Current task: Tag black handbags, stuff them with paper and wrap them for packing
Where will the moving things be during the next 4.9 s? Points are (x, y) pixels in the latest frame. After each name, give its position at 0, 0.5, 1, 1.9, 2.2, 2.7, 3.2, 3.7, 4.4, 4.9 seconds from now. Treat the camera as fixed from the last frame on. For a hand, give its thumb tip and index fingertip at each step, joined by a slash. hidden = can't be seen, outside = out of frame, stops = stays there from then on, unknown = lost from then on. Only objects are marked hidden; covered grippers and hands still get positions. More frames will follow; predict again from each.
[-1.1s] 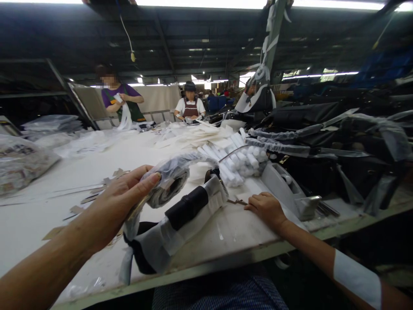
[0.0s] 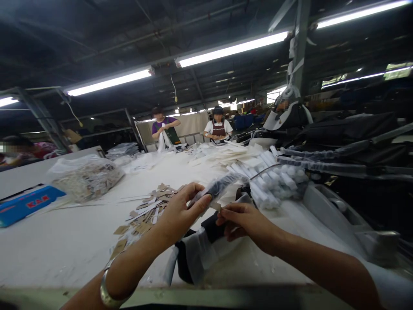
black handbag with coiled strap: (210, 237) (208, 242) (210, 242) (209, 245) (209, 244) (208, 244) (209, 244) (209, 244) (213, 243) (216, 245)
small cardboard strip: (216, 207) (215, 208) (218, 205) (217, 211) (210, 199) (207, 196) (209, 196) (212, 199) (213, 197) (216, 194)
left hand: (210, 196)/(207, 198) (210, 197)/(207, 198) (213, 199)/(209, 198) (210, 199)/(208, 197) (214, 198)/(200, 184) (212, 197)/(195, 173) (215, 197)/(210, 191) (212, 196)/(207, 197) (214, 198)/(210, 200) (220, 208)/(220, 198)
right hand: (219, 210)/(220, 219) (217, 204)/(215, 214) (211, 200)/(216, 212) (222, 200)/(211, 197) (218, 196)/(210, 200) (217, 196)/(210, 200) (222, 196)/(215, 198) (218, 208)/(214, 192) (219, 196)/(214, 192) (222, 194)/(218, 202)

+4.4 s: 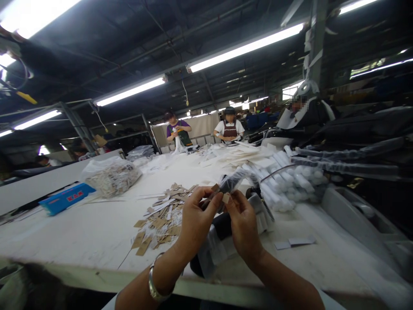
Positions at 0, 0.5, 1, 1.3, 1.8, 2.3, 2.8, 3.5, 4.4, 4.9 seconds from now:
black handbag with coiled strap: (221, 236) (223, 237) (222, 236) (223, 237) (231, 232) (226, 237) (226, 235) (227, 230) stops
small cardboard strip: (221, 195) (223, 191) (220, 194) (221, 194) (221, 197) (221, 197) (221, 196) (213, 194) (212, 194) (220, 196)
piece of clear tape: hidden hidden hidden hidden hidden hidden hidden hidden outside (272, 221)
left hand: (222, 195)/(218, 197) (227, 204)/(227, 196) (217, 197)/(220, 198) (216, 197)/(219, 199) (219, 208)/(221, 193) (217, 205)/(219, 194) (224, 200)/(218, 194) (214, 197)/(209, 194) (215, 198)/(206, 195) (219, 202)/(214, 200)
right hand: (227, 193)/(222, 190) (229, 191)/(226, 199) (223, 199)/(220, 195) (223, 197)/(222, 193) (224, 199)/(222, 195) (226, 202)/(222, 190) (228, 200)/(224, 195) (388, 223)/(398, 235) outside (278, 228)/(274, 233)

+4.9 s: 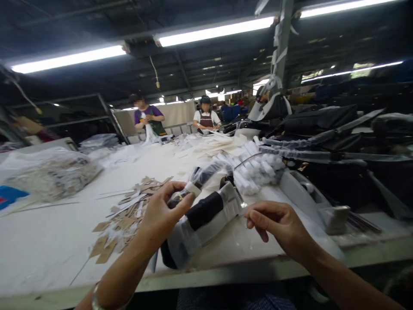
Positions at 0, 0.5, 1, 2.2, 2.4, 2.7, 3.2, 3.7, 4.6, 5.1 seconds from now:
black handbag with coiled strap: (200, 220) (191, 230) (192, 229) (200, 231) (199, 226) (200, 222) (196, 212) (190, 213) (182, 214) (182, 215)
small cardboard strip: (192, 189) (192, 191) (194, 195) (194, 191) (191, 188) (190, 182) (163, 171) hidden hidden hidden
translucent white wrapping strip: hidden hidden hidden hidden hidden (220, 225) (223, 209) (229, 211) (226, 214) (209, 202)
piece of clear tape: (243, 208) (194, 194) hidden hidden hidden hidden hidden hidden hidden hidden
left hand: (191, 195)/(186, 192) (192, 200)/(188, 195) (193, 203)/(188, 199) (196, 198)/(188, 193) (195, 196)/(184, 185) (190, 187)/(185, 177) (162, 166)/(164, 167) (167, 207)/(163, 202) (192, 226)/(200, 207) (204, 219)/(207, 208)
right hand: (248, 214)/(244, 218) (194, 195)/(197, 203) (197, 201)/(198, 212) (193, 187)/(193, 189) (196, 185)/(195, 191) (226, 178)/(222, 185) (236, 194)/(232, 197) (223, 203)/(222, 206) (229, 211)/(222, 205) (221, 197)/(206, 197)

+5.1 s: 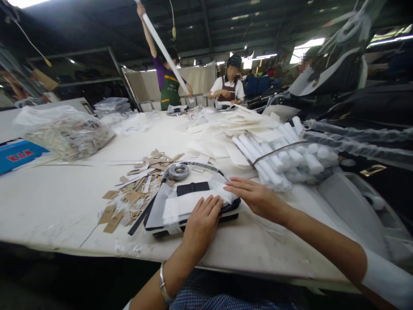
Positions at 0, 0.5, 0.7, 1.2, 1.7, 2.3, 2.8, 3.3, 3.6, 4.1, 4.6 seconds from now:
translucent white wrapping strip: (227, 196) (221, 204) (226, 209) (264, 224) (261, 229) (252, 232) (245, 250) (241, 256) (252, 273) (231, 213) (232, 213)
left hand: (218, 213)/(223, 201) (217, 212)/(221, 201) (218, 215)/(226, 202) (218, 218)/(227, 203) (217, 217)/(227, 202) (219, 219)/(226, 202) (220, 215)/(226, 201) (221, 218)/(227, 206) (224, 230)/(232, 218) (226, 236)/(231, 227) (226, 237)/(232, 226)
right hand: (243, 193)/(225, 191) (234, 208)/(221, 208) (240, 215)/(226, 216) (276, 218)/(256, 212) (263, 220)/(250, 223) (260, 234)/(243, 234) (253, 250)/(237, 244) (257, 272)/(244, 269) (273, 282)/(253, 278) (226, 199)/(224, 201) (223, 201)/(228, 200)

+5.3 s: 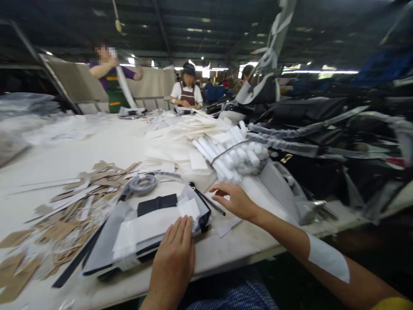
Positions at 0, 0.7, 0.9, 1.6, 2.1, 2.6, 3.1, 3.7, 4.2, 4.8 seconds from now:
black handbag with coiled strap: (150, 228) (148, 231) (147, 230) (150, 231) (150, 230) (151, 225) (154, 225) stops
piece of clear tape: hidden hidden hidden (331, 214) (317, 237) (194, 212) (186, 214) (187, 212) hidden hidden
right hand: (216, 196)/(213, 192) (300, 181)/(302, 194) (307, 176)/(303, 191) (338, 219)/(335, 220) (318, 232)/(311, 230) (198, 213)/(202, 214) (188, 211)/(188, 211) (184, 212)/(186, 201) (182, 206)/(183, 194) (179, 195)/(180, 193)

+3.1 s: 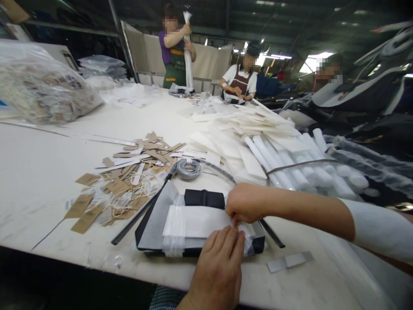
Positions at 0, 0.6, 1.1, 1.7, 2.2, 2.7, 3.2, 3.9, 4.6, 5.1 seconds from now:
black handbag with coiled strap: (199, 221) (199, 221) (199, 220) (201, 220) (201, 220) (202, 221) (204, 224) (209, 224) (207, 218) (201, 203)
translucent white wrapping strip: (244, 232) (243, 228) (240, 224) (240, 223) (242, 226) (242, 227) (245, 235) (242, 229) (243, 218) (235, 203)
left hand: (238, 260)/(245, 235) (241, 260)/(245, 234) (246, 257)/(244, 234) (242, 259)/(245, 234) (235, 260)/(245, 234) (229, 263)/(244, 232) (233, 262)/(246, 234) (155, 223)/(155, 207) (162, 259)/(179, 243) unknown
right hand: (236, 222)/(236, 221) (231, 219)/(233, 207) (227, 211)/(229, 197) (224, 196)/(223, 193) (231, 218)/(215, 193) (225, 203)/(216, 195) (218, 195)/(218, 190) (254, 228)/(250, 210) (261, 231)/(256, 206) (247, 209)/(248, 191)

